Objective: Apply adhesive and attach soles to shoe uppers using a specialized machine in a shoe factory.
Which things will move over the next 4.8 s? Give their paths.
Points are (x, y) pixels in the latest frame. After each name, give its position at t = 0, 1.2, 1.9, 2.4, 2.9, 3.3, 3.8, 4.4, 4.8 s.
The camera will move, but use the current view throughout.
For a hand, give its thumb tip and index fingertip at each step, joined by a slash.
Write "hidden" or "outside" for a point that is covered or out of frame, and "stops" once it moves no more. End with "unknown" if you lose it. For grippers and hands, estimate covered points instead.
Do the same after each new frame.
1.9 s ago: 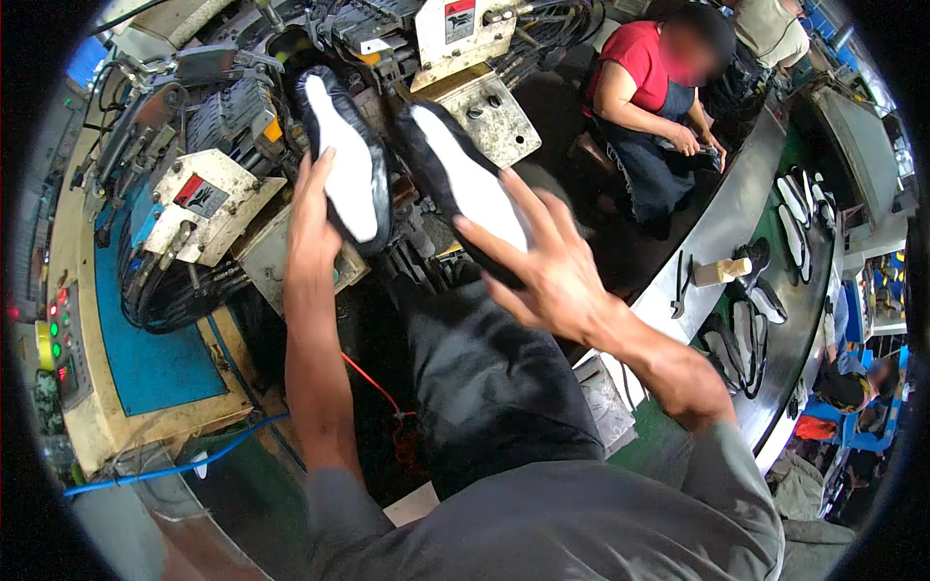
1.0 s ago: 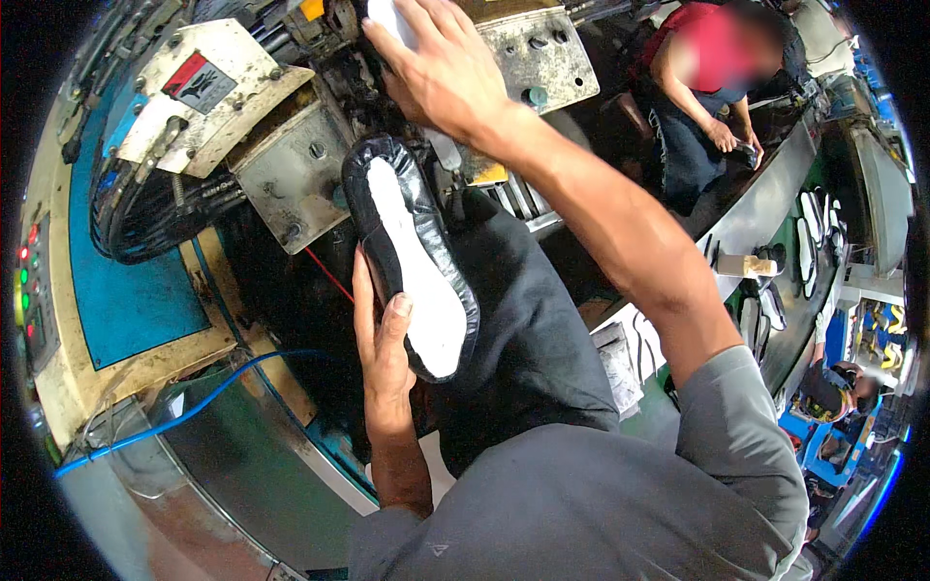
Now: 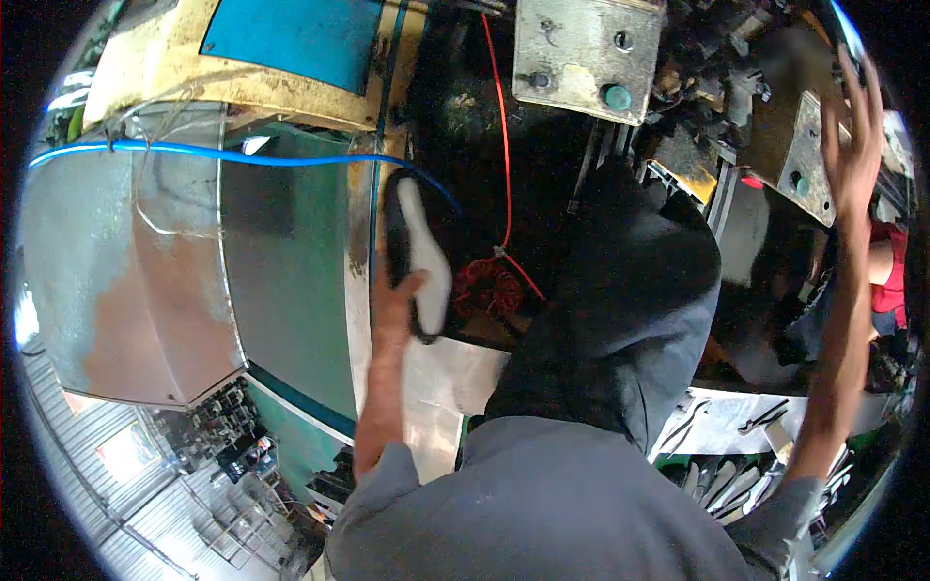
black shoe with white insole: hidden (657, 480) (643, 463) (686, 407) (657, 373) (647, 376) (685, 371) (660, 341) (651, 306)
left hand: (418, 278)/(381, 242) (414, 210)/(419, 205) (697, 342)/(703, 336) (749, 429)/(772, 415) (720, 363)/(742, 334) (713, 367)/(736, 349) (679, 502)/(765, 411) (672, 427)/(719, 366) (643, 322)/(656, 309)

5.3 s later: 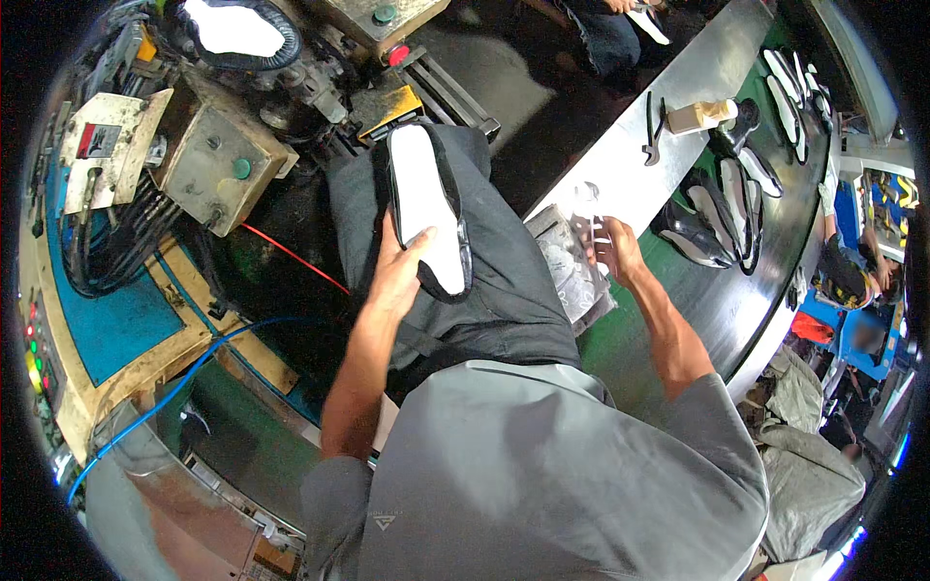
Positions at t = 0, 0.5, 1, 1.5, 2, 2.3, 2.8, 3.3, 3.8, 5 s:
black shoe with white insole: (427, 209) (433, 223) (436, 219) (436, 218) (437, 221) (436, 222) (428, 214) (401, 262) (431, 189) (439, 216)
silver lasting pliers: (590, 221) (439, 193) (453, 189) (448, 141) (465, 197) (464, 199) (429, 246) (484, 212) (496, 216) (474, 201)
left hand: (436, 230)/(414, 195) (442, 244)/(404, 212) (442, 246)/(406, 209) (428, 202)/(409, 199) (421, 220)/(414, 208) (423, 241)/(416, 219) (460, 277)/(410, 229) (360, 300)/(340, 230) (451, 220)/(409, 173) (440, 248)/(407, 209)
right hand: (606, 220)/(594, 225) (474, 198)/(489, 192) (479, 202)/(502, 193) (466, 176)/(488, 173) (481, 214)/(513, 221) (478, 212)/(511, 216) (456, 259)/(481, 252) (495, 241)/(522, 243) (511, 235)/(520, 227) (481, 206)/(497, 231)

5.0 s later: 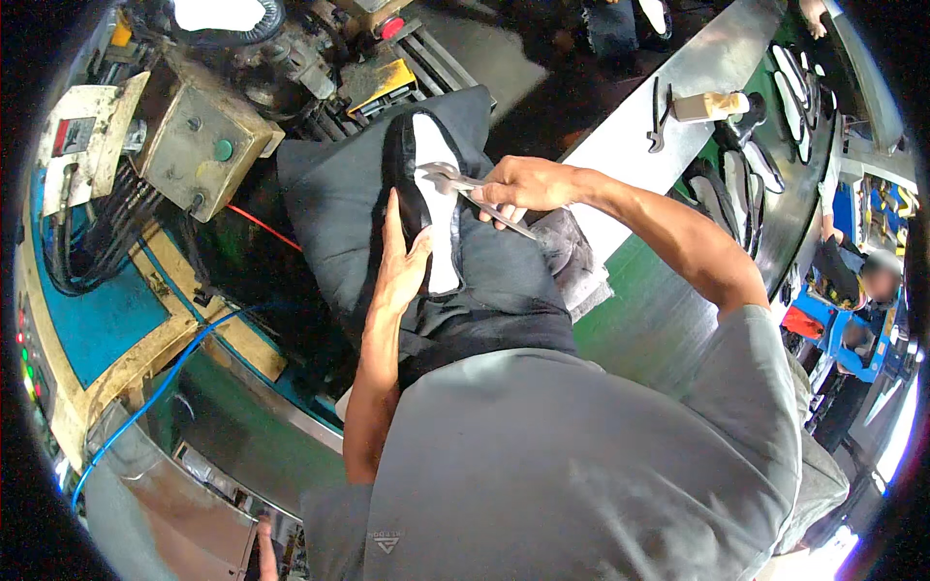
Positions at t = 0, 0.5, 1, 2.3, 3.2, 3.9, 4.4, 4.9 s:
black shoe with white insole: (429, 200) (433, 192) (439, 196) (456, 180) (424, 226) (446, 244) (462, 250) (469, 237)
silver lasting pliers: (468, 189) (452, 167) (457, 134) (569, 187) (592, 204) stops
left hand: (430, 234)/(394, 193) (430, 222)/(395, 181) (433, 190)/(398, 172) (449, 219)/(447, 155) (413, 198)/(358, 126) (358, 154)/(405, 131) (401, 157)/(424, 131) (433, 141)/(445, 124)
right hand: (474, 192)/(491, 217) (485, 183)/(510, 177) (486, 168)/(479, 133) (562, 208)/(583, 187) (452, 275)/(471, 228) (410, 150)/(381, 135) (419, 149)/(403, 142) (449, 134)/(423, 133)

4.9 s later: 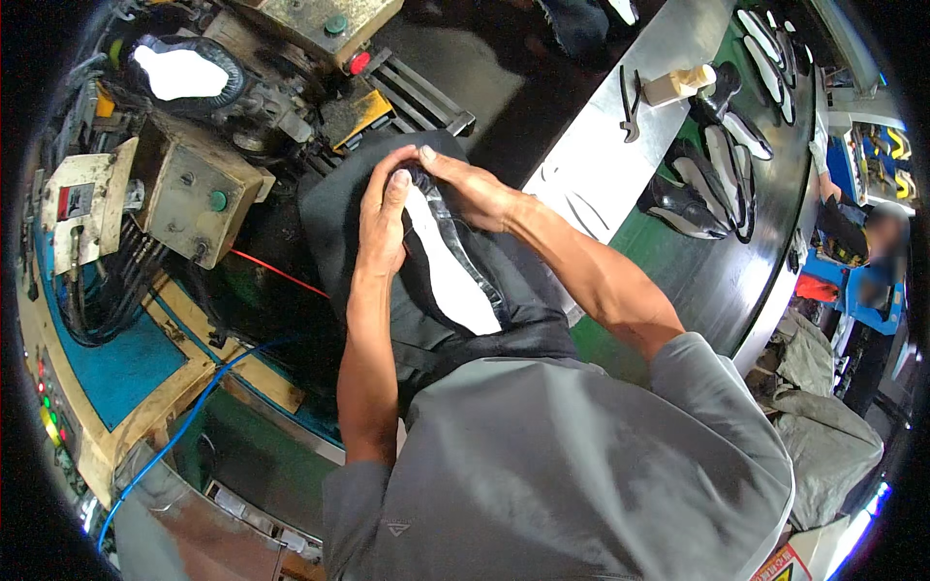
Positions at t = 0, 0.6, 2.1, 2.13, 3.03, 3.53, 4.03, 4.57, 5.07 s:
black shoe with white insole: (185, 74) (185, 74) (153, 162) (145, 183) (313, 271) (313, 262) (264, 215) (262, 197) (298, 234)
black shoe with white insole: (450, 254) (447, 258) (157, 41) (153, 47) (223, 73) (151, 75) hidden hidden hidden
left hand: (401, 169)/(413, 150) (390, 176)/(401, 158) (143, 170)/(173, 134) (142, 207)/(175, 157) (302, 279)/(316, 268) (299, 272)/(312, 256) (276, 246)/(275, 222) (261, 224)/(270, 203) (282, 269)/(313, 228)
right hand: (415, 160)/(395, 161) (416, 235)/(426, 171) (230, 90)/(170, 64) (213, 90)/(158, 67) (273, 137)/(272, 91) (193, 131)/(155, 104) (150, 95)/(133, 80) (135, 110)/(122, 93) (249, 154)/(262, 147)

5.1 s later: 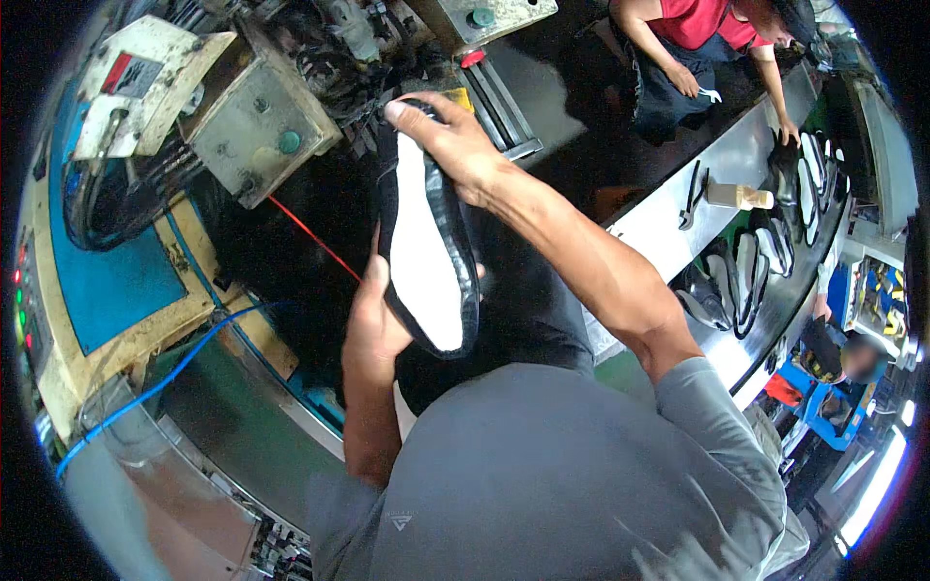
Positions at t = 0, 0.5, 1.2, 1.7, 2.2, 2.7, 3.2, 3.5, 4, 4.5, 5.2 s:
black shoe with white insole: (427, 232) (265, 390) (176, 373) stops
black shoe with white insole: hidden hidden hidden (716, 310) (684, 292) (650, 320) (544, 234) (491, 277) (514, 283) (509, 286) (466, 241)
left hand: (387, 258)/(414, 221) (283, 377)/(257, 374) (244, 365)/(237, 361) (293, 323)/(297, 313) (364, 214)/(369, 201) (601, 272)/(605, 248) (533, 220)/(520, 165) (468, 225)/(460, 190) (500, 198)/(494, 191) (509, 231)/(514, 196) (493, 367)/(473, 253)
right hand: (384, 120)/(388, 114) (515, 165)/(507, 160) (617, 183)/(613, 178) (644, 423)/(649, 424) (692, 320)/(714, 292) (661, 328)/(665, 328) (563, 274)/(578, 234) (505, 313)/(525, 254) (533, 216)/(536, 194) (517, 245)/(521, 197) (505, 294)/(544, 225)

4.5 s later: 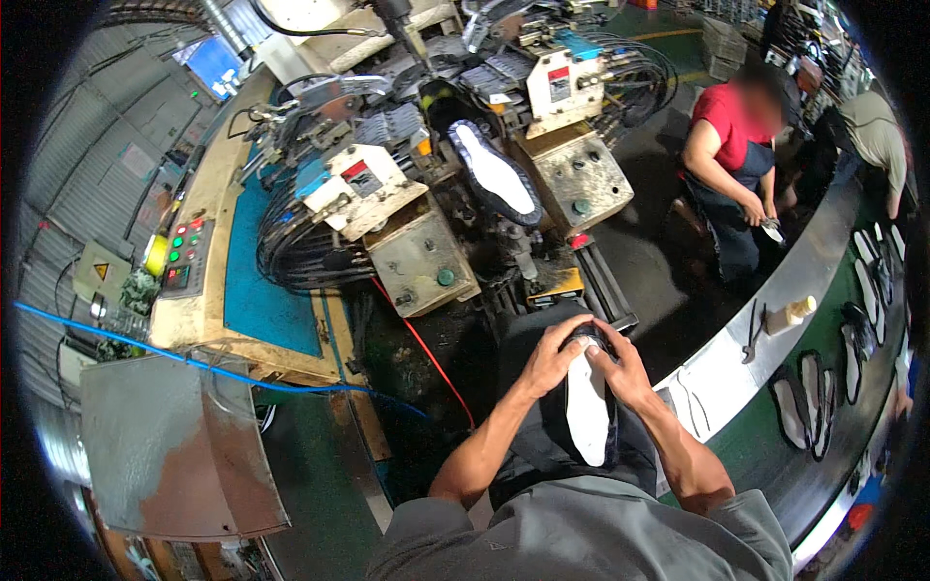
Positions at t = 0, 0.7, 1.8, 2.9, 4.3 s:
black shoe with white insole: (587, 399) (557, 359) (557, 353) (568, 369) (573, 376)
silver lasting pliers: (692, 399) (692, 399) (692, 399) (627, 359) (599, 356)
left hand: (585, 342)/(590, 320) (555, 392)/(550, 314) (544, 363)/(551, 352) (569, 373)/(566, 363) (565, 361)/(568, 353)
right hand: (590, 352)/(596, 323) (580, 394)/(609, 338) (590, 375)/(601, 354) (635, 374)/(642, 390) (607, 367)/(624, 381)

